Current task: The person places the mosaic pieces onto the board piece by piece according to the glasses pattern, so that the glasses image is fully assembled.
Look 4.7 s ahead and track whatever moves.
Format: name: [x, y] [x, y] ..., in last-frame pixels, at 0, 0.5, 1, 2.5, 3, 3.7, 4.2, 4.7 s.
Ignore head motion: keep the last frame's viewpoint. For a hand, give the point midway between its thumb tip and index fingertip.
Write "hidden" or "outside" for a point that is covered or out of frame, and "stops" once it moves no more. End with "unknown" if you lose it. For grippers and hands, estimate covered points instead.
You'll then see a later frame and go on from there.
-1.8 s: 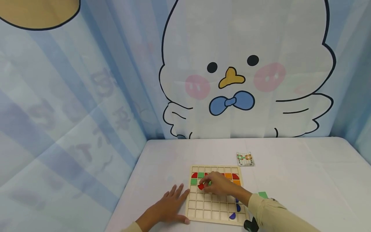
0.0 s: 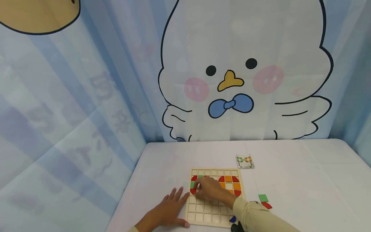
green square piece: [263, 198] [263, 198] [263, 198] [264, 198] [264, 197] [264, 196] [255, 192] [240, 192]
right hand: [196, 192] [199, 189] [225, 183] [262, 199] [261, 198] [261, 197] [253, 193] [240, 191]

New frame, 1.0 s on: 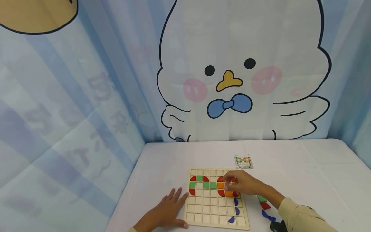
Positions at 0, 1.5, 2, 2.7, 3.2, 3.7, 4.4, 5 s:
green square piece: [261, 198] [262, 198] [263, 197] [263, 196] [253, 192] [239, 192] [218, 193] [208, 190]
right hand: [224, 184] [261, 199] [260, 198] [260, 197] [252, 193] [239, 191] [220, 193] [210, 190]

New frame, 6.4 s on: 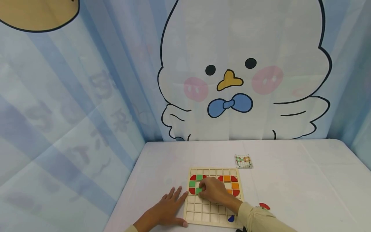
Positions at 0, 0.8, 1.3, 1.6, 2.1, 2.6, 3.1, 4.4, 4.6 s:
red quarter-circle piece: [264, 206] [264, 206] [264, 206] [264, 206] [264, 206] [264, 205] [264, 204] [245, 195] [237, 195]
right hand: [199, 191] [199, 191] [219, 185] [240, 186] [261, 204] [261, 205] [262, 204] [240, 197] [235, 195]

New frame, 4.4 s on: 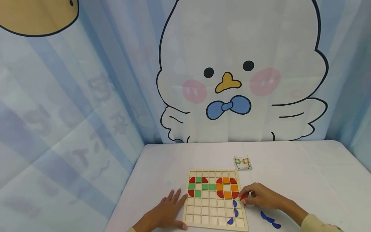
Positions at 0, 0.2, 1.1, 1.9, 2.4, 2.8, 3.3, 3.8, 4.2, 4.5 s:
red quarter-circle piece: [243, 197] [236, 197] [221, 187] [209, 190] [208, 192] [206, 193] stops
right hand: [239, 199] [234, 197] [219, 187] [208, 190] [205, 192] stops

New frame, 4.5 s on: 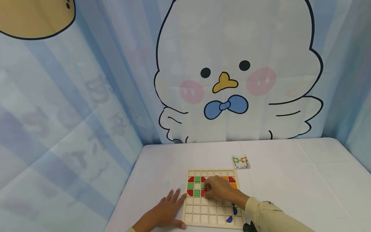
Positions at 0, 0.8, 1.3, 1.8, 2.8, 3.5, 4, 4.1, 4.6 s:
blue semicircle piece: [261, 213] [261, 213] [261, 213] [261, 213] [262, 213] [262, 212] [252, 205] [248, 203] [226, 198]
right hand: [205, 193] [227, 187] [256, 201] [259, 211] [259, 212] [260, 214] [249, 206] [246, 204] [225, 198]

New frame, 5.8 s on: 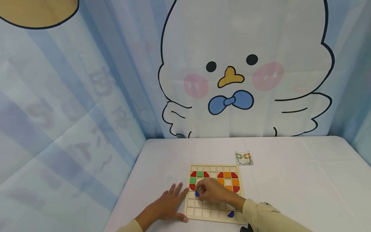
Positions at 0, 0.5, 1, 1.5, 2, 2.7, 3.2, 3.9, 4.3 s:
right hand: [197, 195] [194, 195] [193, 194] [193, 194] [195, 193] [241, 186] [267, 206] [269, 212] [270, 211]

